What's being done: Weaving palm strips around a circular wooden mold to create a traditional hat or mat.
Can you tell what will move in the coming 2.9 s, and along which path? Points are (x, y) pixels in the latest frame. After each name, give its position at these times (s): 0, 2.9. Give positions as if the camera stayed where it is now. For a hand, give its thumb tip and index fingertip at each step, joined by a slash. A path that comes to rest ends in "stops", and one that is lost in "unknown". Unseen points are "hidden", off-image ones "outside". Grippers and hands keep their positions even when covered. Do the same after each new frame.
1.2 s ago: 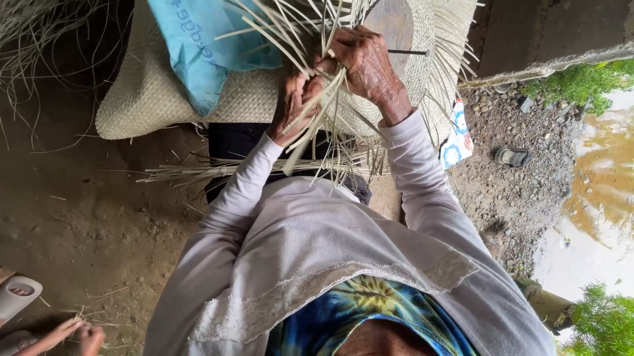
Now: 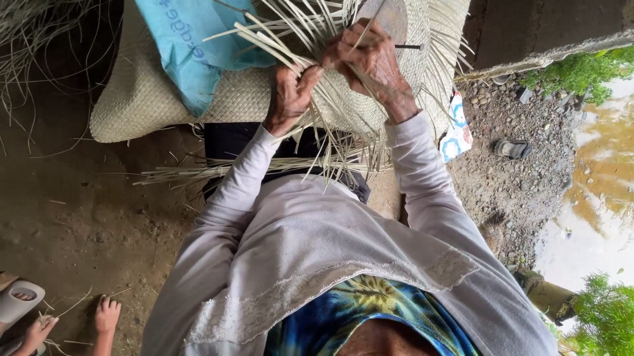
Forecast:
left hand: (320, 70)/(308, 61) (312, 52)/(318, 46)
right hand: (376, 56)/(367, 57) (339, 46)/(336, 47)

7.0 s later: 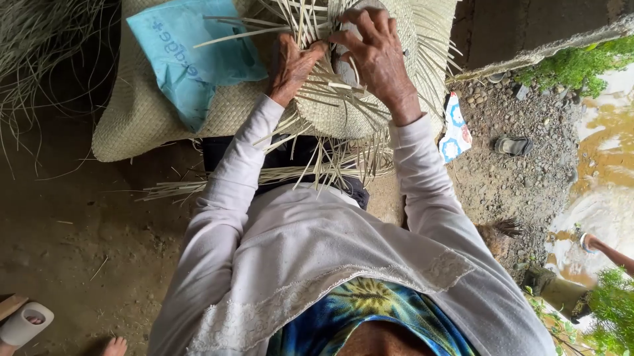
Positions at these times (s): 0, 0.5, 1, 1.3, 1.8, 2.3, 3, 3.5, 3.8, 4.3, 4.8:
woven palm hat on round wooden mold: (363, 51) (360, 52) (359, 54) (362, 48) (360, 53) (360, 53) (353, 57) (354, 57) (357, 51) (354, 54) (378, 87)
left hand: (327, 48)/(287, 35) (330, 46)/(307, 53) (328, 49)/(319, 39) (289, 36)/(306, 29) outside (321, 87)/(304, 83) (269, 85)/(270, 107) (301, 77)/(305, 80) (290, 86)/(303, 74) (309, 79)/(311, 75) (280, 110)/(283, 98)
right hand: (336, 48)/(334, 35) (344, 51)/(331, 34) (321, 23)/(336, 12) (335, 22)/(304, 21) (323, 155)/(308, 146) (331, 141)/(317, 138) (323, 127)/(315, 129) (363, 95)/(347, 108) (380, 51)/(375, 64) (383, 36)/(381, 63) (404, 81)/(402, 91)

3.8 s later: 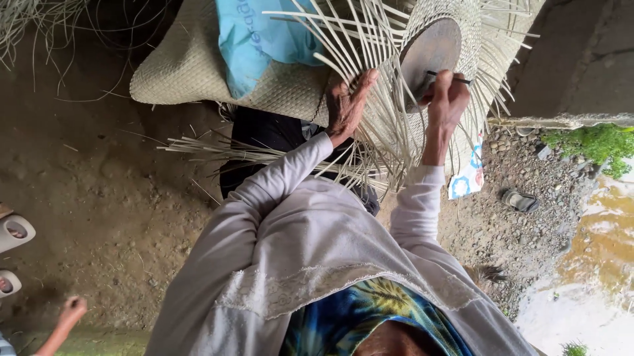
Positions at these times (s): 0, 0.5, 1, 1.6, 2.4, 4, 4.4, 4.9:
woven palm hat on round wooden mold: (429, 64) (427, 66) (441, 70) stops
single long palm strip: hidden hidden hidden hidden (408, 194) hidden (388, 181) (307, 124)
left hand: (346, 79)/(361, 71) (371, 78)/(373, 74) (337, 99)/(339, 88) (326, 172)/(329, 168) (320, 172)/(320, 167) (313, 172)/(316, 157) (388, 212)/(402, 191) (348, 183)/(354, 182)
right hand: (450, 71)/(438, 82) (455, 57)/(443, 83) (465, 107)/(458, 116) (438, 185)/(436, 180) (436, 190)/(435, 191) unknown

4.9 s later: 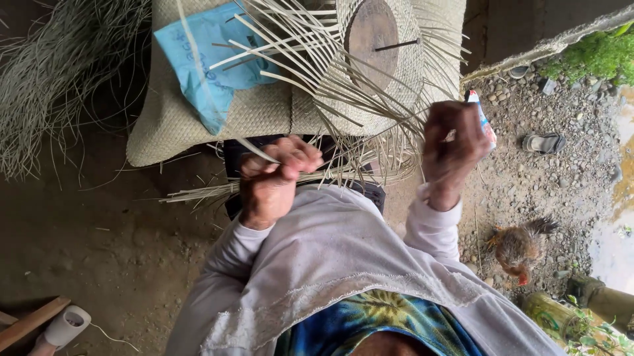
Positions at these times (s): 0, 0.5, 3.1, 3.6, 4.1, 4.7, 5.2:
single long palm strip: (233, 133) (144, 198) (338, 191) (376, 73) (303, 132) (305, 117) (301, 123)
left hand: (290, 173)/(298, 171) (59, 179)/(72, 191) (312, 204)/(319, 208) (176, 176)/(174, 172) (293, 139)/(293, 147) (299, 124)/(304, 120) (299, 125)/(299, 128)
right hand: (441, 110)/(431, 112) (536, 137)/(542, 117) (356, 179)/(359, 169) unknown

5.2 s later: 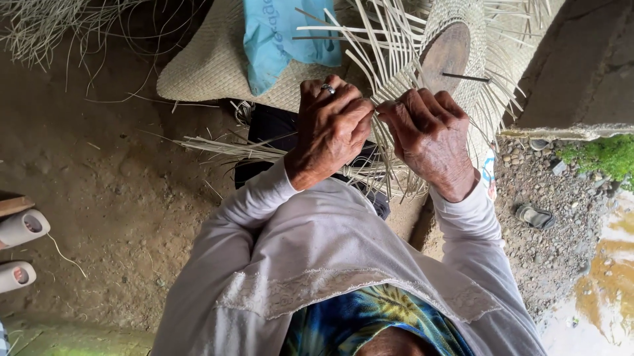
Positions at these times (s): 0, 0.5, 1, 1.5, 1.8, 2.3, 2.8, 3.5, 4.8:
single long palm strip: (374, 108) (399, 115) (388, 101) (406, 142) (412, 150) (265, 48) (422, 70) (423, 131) (387, 82)
left hand: (369, 110)/(368, 112) (272, 58)/(275, 54) (371, 140)/(379, 126) (392, 143)/(397, 143) (330, 135)/(343, 130) (102, 83)/(102, 86) (354, 82)/(363, 77) (201, 36)/(194, 71) (369, 95)/(365, 100)
right hand: (388, 104)/(388, 115) (420, 99)/(420, 124) (440, 127)/(451, 136) (411, 140)/(415, 138) (517, 160)/(548, 142) unknown

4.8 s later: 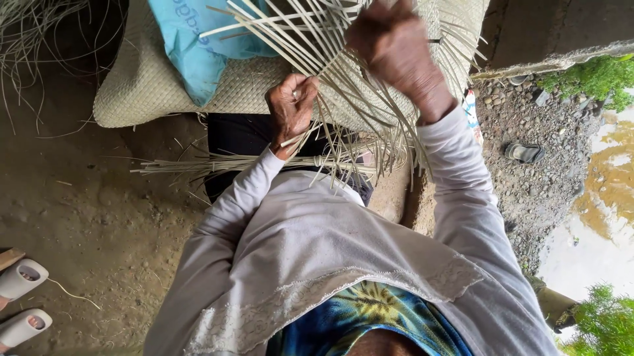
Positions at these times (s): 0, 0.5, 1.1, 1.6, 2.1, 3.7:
left hand: (316, 80)/(314, 86) (312, 80)/(309, 84) (312, 79)/(312, 82) (316, 90)/(314, 85) (319, 87)/(316, 80) (326, 73)/(326, 60)
right hand: (359, 25)/(355, 42) (381, 24)/(373, 34) (331, 68)/(328, 62) (318, 64)/(316, 70) (309, 64)/(320, 58) (316, 49)/(328, 52)

